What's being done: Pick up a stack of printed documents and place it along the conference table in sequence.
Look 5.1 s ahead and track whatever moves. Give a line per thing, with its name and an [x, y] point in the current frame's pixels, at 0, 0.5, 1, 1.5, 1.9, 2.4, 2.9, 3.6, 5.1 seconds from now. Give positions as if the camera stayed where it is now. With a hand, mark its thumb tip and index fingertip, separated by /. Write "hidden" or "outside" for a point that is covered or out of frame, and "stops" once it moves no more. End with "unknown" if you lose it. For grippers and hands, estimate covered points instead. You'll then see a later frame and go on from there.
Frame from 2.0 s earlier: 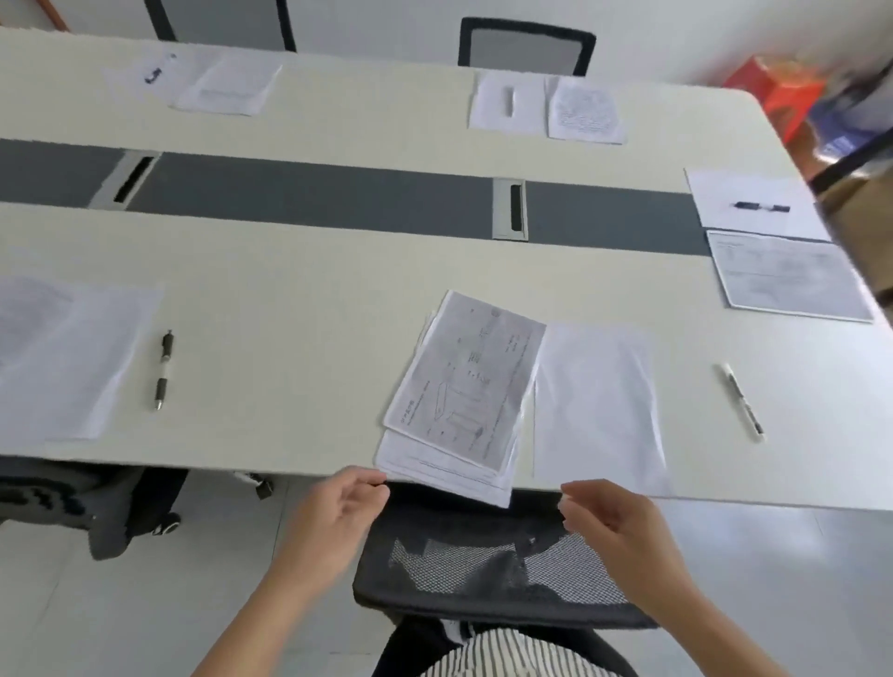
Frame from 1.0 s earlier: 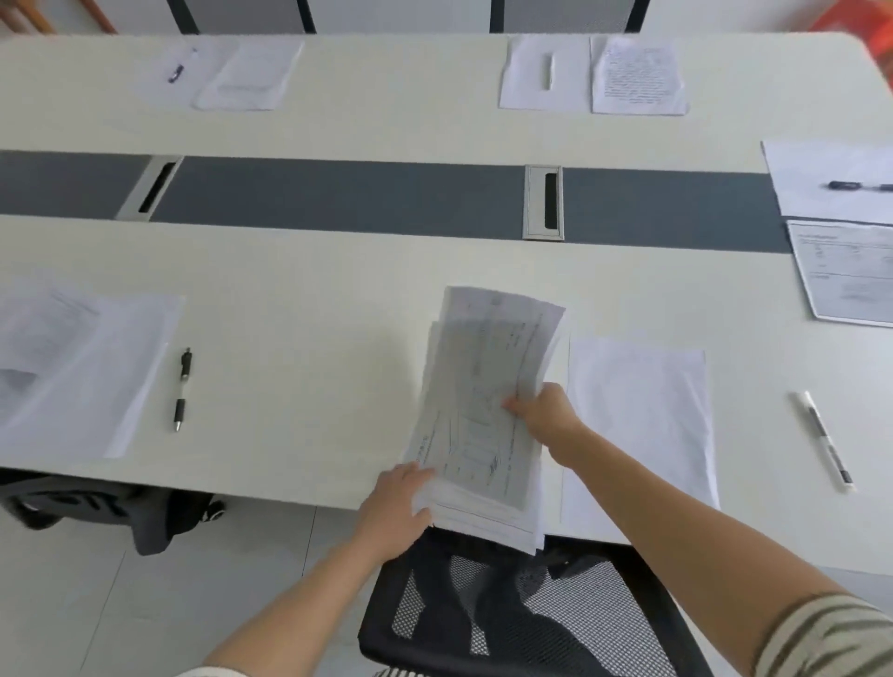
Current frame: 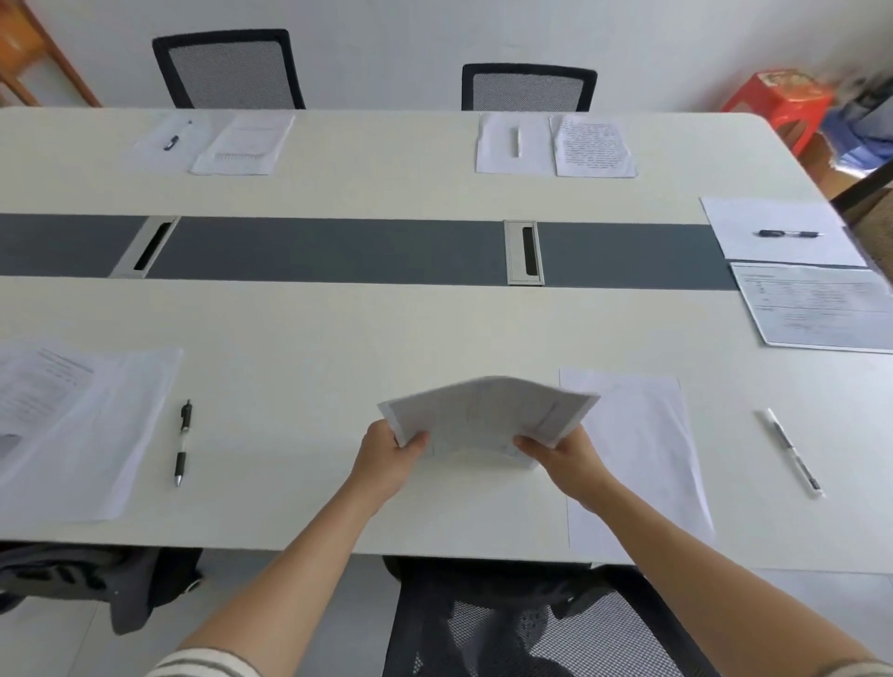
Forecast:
stack of printed diagrams: [486, 416] [489, 436] [486, 441] stops
white pen: [794, 452] [794, 452] [794, 452] [794, 452] [794, 452] [794, 452] [746, 442] [620, 453] hidden
left hand: [424, 432]/[427, 416] [418, 471]/[418, 455] [473, 517]/[470, 470] [478, 524]/[478, 476] [480, 525]/[478, 476] [480, 526]/[476, 477] [477, 528]/[474, 480] [481, 523]/[477, 475] outside
right hand: [520, 439]/[518, 422] [530, 449]/[525, 452] [596, 517]/[608, 466] [597, 509]/[605, 458] [598, 509]/[606, 458] [722, 452]/[742, 430] [751, 465]/[748, 461] [625, 479]/[632, 467] outside

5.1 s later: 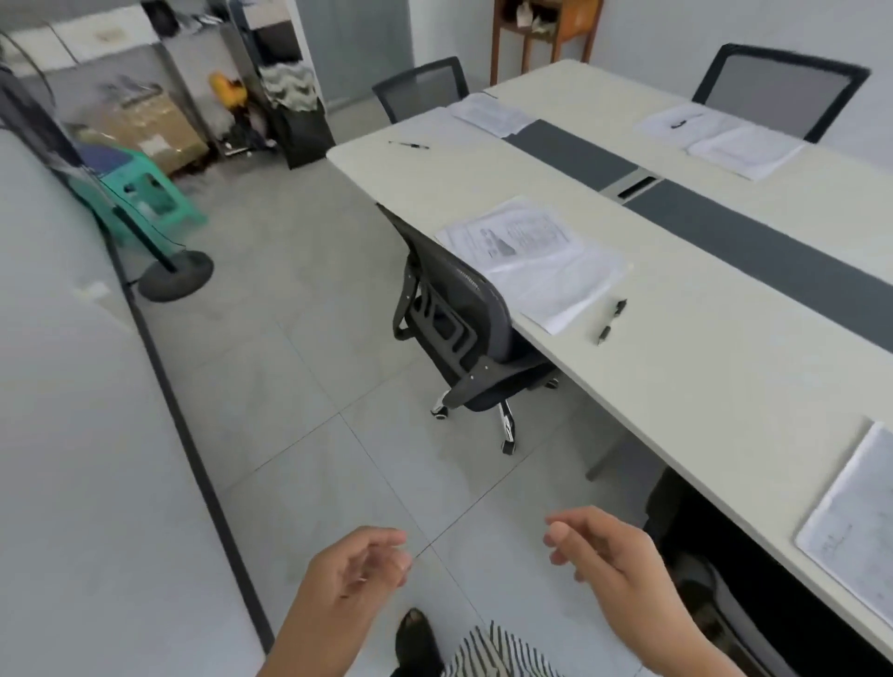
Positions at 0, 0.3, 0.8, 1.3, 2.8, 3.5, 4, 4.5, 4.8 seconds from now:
printed stack with chart: [509, 240] [509, 240] [509, 240] [509, 240] [509, 226] [491, 172] [492, 215] [486, 224] [488, 231]
creased blank white sheet: [565, 286] [565, 286] [565, 286] [565, 286] [565, 286] [565, 286] [565, 286] [554, 279] [547, 276]
left hand: [405, 561]/[413, 550] [291, 465]/[297, 458] [310, 276]/[318, 269] [377, 167]/[383, 174] [492, 197]/[497, 193] [460, 149]/[466, 136] [452, 165]/[458, 165] [453, 218]/[471, 211] [453, 233]/[475, 221]
right hand: [552, 533]/[545, 535] [446, 444]/[442, 445] [436, 258]/[429, 260] [472, 209]/[467, 211] [492, 240]/[523, 232] [492, 174]/[498, 166] [504, 206]/[503, 205] [517, 262]/[549, 254] [505, 265]/[541, 259]

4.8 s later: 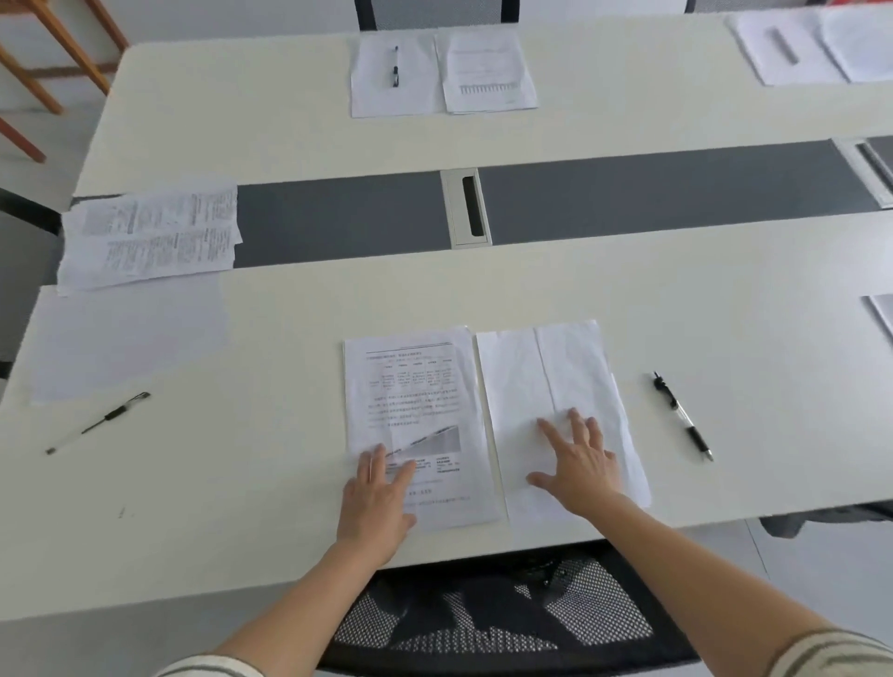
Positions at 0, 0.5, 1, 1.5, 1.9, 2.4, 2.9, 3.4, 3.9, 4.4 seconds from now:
black and white click pen: [682, 415] [682, 415] [682, 415] [623, 394] [551, 415] stops
left hand: [416, 508]/[410, 451] [417, 510]/[412, 451] [416, 510]/[413, 453] [419, 508]/[412, 451] [416, 510]/[409, 453] [395, 497]/[395, 481] outside outside outside outside
right hand: [527, 471]/[543, 413] [526, 471]/[542, 414] [575, 424]/[595, 391] [631, 413]/[631, 403] [562, 435]/[562, 424] [538, 468]/[542, 457] outside outside outside outside

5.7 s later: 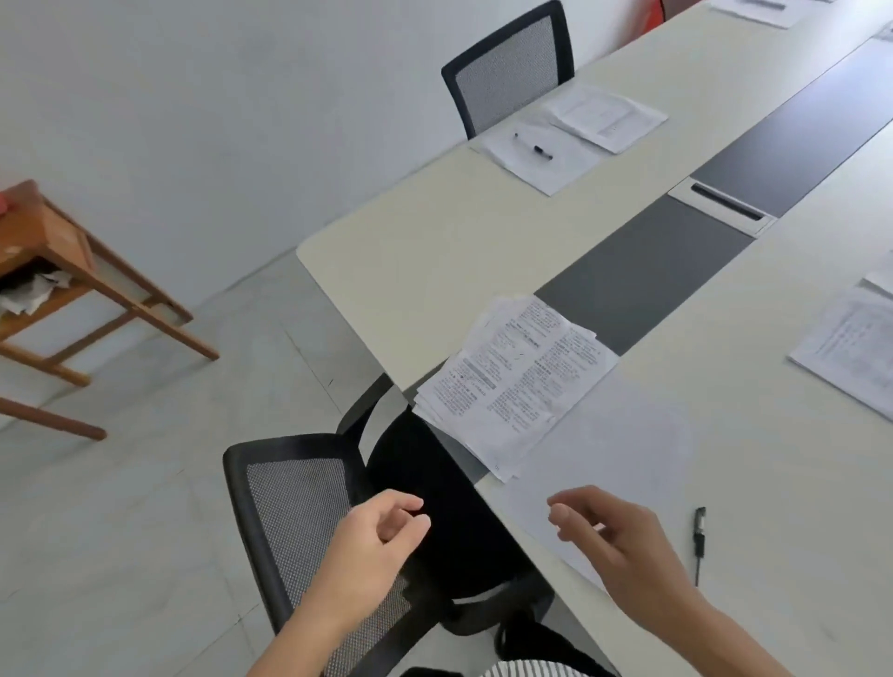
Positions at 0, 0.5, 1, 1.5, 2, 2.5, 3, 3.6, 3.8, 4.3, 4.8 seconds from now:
stack of two-column text pages: [513, 380] [521, 376] [518, 365] [522, 258] [486, 326] [493, 366] [481, 364] [486, 360] stops
smooth blank white sheet: [600, 468] [600, 468] [600, 468] [600, 468] [600, 468] [600, 468] [585, 463] [580, 453] stops
thin black capped pen: [699, 544] [699, 544] [699, 544] [699, 544] [699, 544] [699, 544] [699, 544] [699, 544] [699, 544] [697, 560] [589, 452]
left hand: [429, 519]/[431, 507] [478, 383]/[451, 361] [477, 373]/[479, 361] [448, 310]/[448, 284] [445, 327]/[452, 308] [406, 377]/[405, 368] [461, 424]/[462, 385] [466, 425]/[468, 383] [466, 425]/[469, 383] [499, 448]/[500, 403] [492, 459]/[499, 416]
right hand: [554, 516]/[548, 521] [579, 476]/[574, 480] [563, 429]/[559, 439] [537, 309]/[537, 283] [508, 343]/[509, 318] [503, 369]/[514, 373] [553, 476]/[574, 427] [544, 463]/[573, 419] [542, 461]/[572, 418] [686, 546]/[709, 536] [591, 450]/[600, 440]

